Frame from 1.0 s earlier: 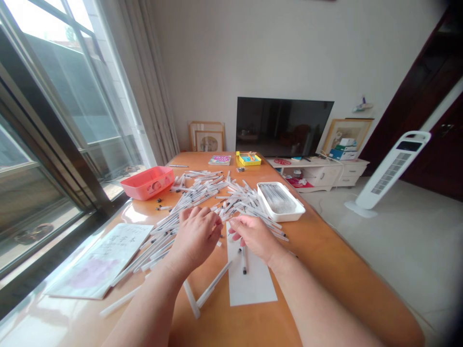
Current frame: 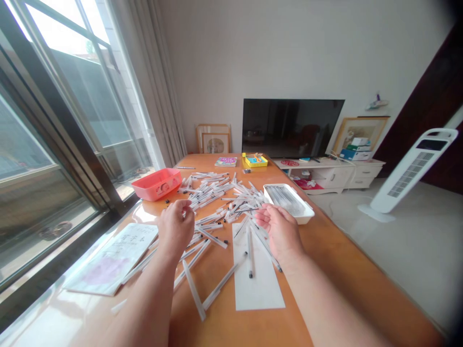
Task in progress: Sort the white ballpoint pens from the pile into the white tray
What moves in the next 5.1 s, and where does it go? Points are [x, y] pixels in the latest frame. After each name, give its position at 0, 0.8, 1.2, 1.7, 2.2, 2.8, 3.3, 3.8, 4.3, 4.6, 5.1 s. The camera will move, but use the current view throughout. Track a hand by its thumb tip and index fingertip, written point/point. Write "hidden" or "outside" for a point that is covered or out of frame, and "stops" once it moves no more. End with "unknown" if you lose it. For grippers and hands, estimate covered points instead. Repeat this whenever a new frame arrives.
white ballpoint pen: hidden hidden hidden hidden hidden [228, 204] [219, 221] [220, 219] [226, 218] [240, 223] [241, 224]
thin black ink refill: [245, 210] [248, 209] [258, 200] [279, 197] [276, 196] [269, 199] [255, 209] [252, 209] [252, 209] hidden hidden
left hand: [190, 212]/[191, 204] [210, 227]/[212, 226] [218, 220]/[219, 217] [248, 239]/[256, 237] [256, 241]/[262, 243] [236, 213]/[235, 205] [213, 218]/[205, 216] [212, 217]/[205, 217] [215, 218]/[208, 218] [231, 229]/[228, 228] [237, 234]/[239, 230]
right hand: [267, 206]/[264, 206] [271, 205]/[268, 206] [285, 200]/[282, 200] [295, 200]/[293, 200] [296, 199]/[292, 199] [291, 200]/[288, 200] [278, 202]/[274, 204] [278, 201]/[274, 203] [276, 201]/[271, 203] [269, 202]/[265, 201] [252, 212]/[248, 210]

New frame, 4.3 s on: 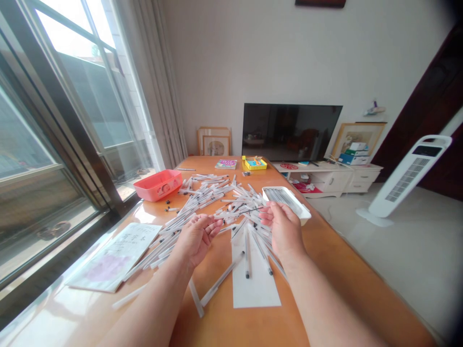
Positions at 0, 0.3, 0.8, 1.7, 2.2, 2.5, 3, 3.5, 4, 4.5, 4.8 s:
white ballpoint pen: [225, 219] [239, 223] [239, 225] [224, 223] [213, 221] [212, 221] [215, 221] [228, 226] stops
left hand: [215, 218]/[208, 218] [230, 229]/[227, 227] [235, 234]/[238, 230] [222, 225]/[226, 224] [215, 222]/[218, 220] [213, 221]/[217, 219] [217, 220]/[221, 221] [232, 227]/[232, 234] [233, 228]/[233, 236] stops
right hand: [273, 203]/[268, 205] [266, 204]/[262, 202] [250, 213]/[247, 210] [244, 229]/[239, 229] [237, 229]/[236, 230] [233, 228]/[233, 227] [234, 222]/[232, 223] [239, 219]/[239, 218] [240, 222]/[237, 221] stops

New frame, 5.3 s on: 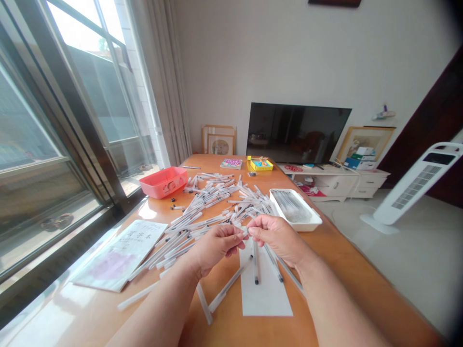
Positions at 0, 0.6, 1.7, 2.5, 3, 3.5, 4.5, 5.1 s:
white ballpoint pen: [244, 233] [247, 234] [246, 233] [246, 230] [246, 228] [250, 227] [251, 228] [262, 218]
left hand: [248, 235]/[247, 242] [251, 240]/[248, 245] [251, 241]/[249, 245] [247, 235]/[246, 241] [246, 239]/[242, 242] [244, 235]/[241, 248] [242, 237]/[241, 242] [225, 217]/[224, 215]
right hand: [250, 230]/[249, 231] [251, 221]/[259, 243] [247, 227]/[258, 242] [249, 225]/[258, 237] [252, 220]/[257, 233] [260, 214]/[266, 229] [258, 212]/[261, 229] [278, 206]/[278, 212]

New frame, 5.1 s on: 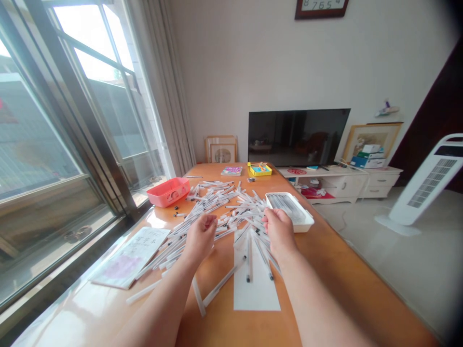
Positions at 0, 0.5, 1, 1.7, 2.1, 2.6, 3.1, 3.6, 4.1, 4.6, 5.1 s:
white ballpoint pen: [252, 221] [256, 218] [258, 216] [250, 215] [242, 218] [237, 221] [222, 225] [217, 225] [218, 225] [217, 222] [234, 221]
right hand: [265, 208]/[266, 214] [272, 207]/[273, 213] [274, 205]/[275, 213] [269, 207]/[270, 212] [264, 209]/[264, 214] [258, 211]/[259, 217] [235, 228]/[236, 229] [225, 234]/[222, 231] [226, 235]/[223, 231] [228, 228]/[227, 228] [251, 210]/[245, 218]

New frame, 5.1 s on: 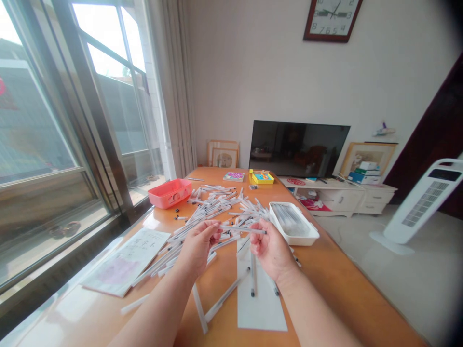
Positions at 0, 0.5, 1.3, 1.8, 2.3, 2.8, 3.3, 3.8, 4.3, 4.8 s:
white ballpoint pen: [244, 229] [241, 228] [265, 210] [304, 194] [295, 213] hidden hidden hidden hidden hidden
left hand: [220, 223]/[221, 225] [222, 226]/[223, 226] [235, 232]/[236, 235] [226, 224]/[226, 230] [223, 223]/[224, 229] [223, 223]/[223, 228] [216, 220]/[216, 226] [206, 219]/[205, 220] stops
right hand: [262, 219]/[254, 227] [262, 222]/[256, 224] [257, 218]/[256, 226] [302, 202]/[302, 202] [299, 219]/[299, 218] [301, 219]/[299, 220] [287, 212]/[285, 213] [244, 226]/[242, 229] [236, 231]/[232, 231] [245, 225]/[242, 224]

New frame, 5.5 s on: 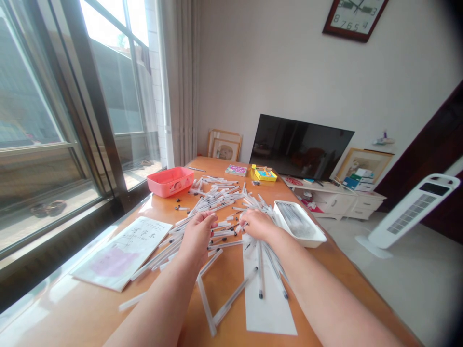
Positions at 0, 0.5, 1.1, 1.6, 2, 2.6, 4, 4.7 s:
thin black ink refill: hidden hidden hidden hidden hidden [269, 230] [279, 229] [278, 230]
translucent white pen barrel: hidden hidden hidden hidden hidden hidden [226, 204] [236, 238]
left hand: [220, 215]/[216, 215] [222, 215]/[220, 217] [231, 235]/[235, 235] [240, 230]/[240, 230] [239, 226]/[238, 226] [254, 236]/[255, 239] [233, 207]/[228, 206] [240, 217]/[237, 215]
right hand: [246, 228]/[241, 227] [248, 220]/[242, 219] [286, 223]/[281, 224] [293, 223]/[287, 222] [291, 223]/[285, 223] [283, 221]/[278, 222] [298, 220]/[296, 224] [296, 219]/[295, 220]

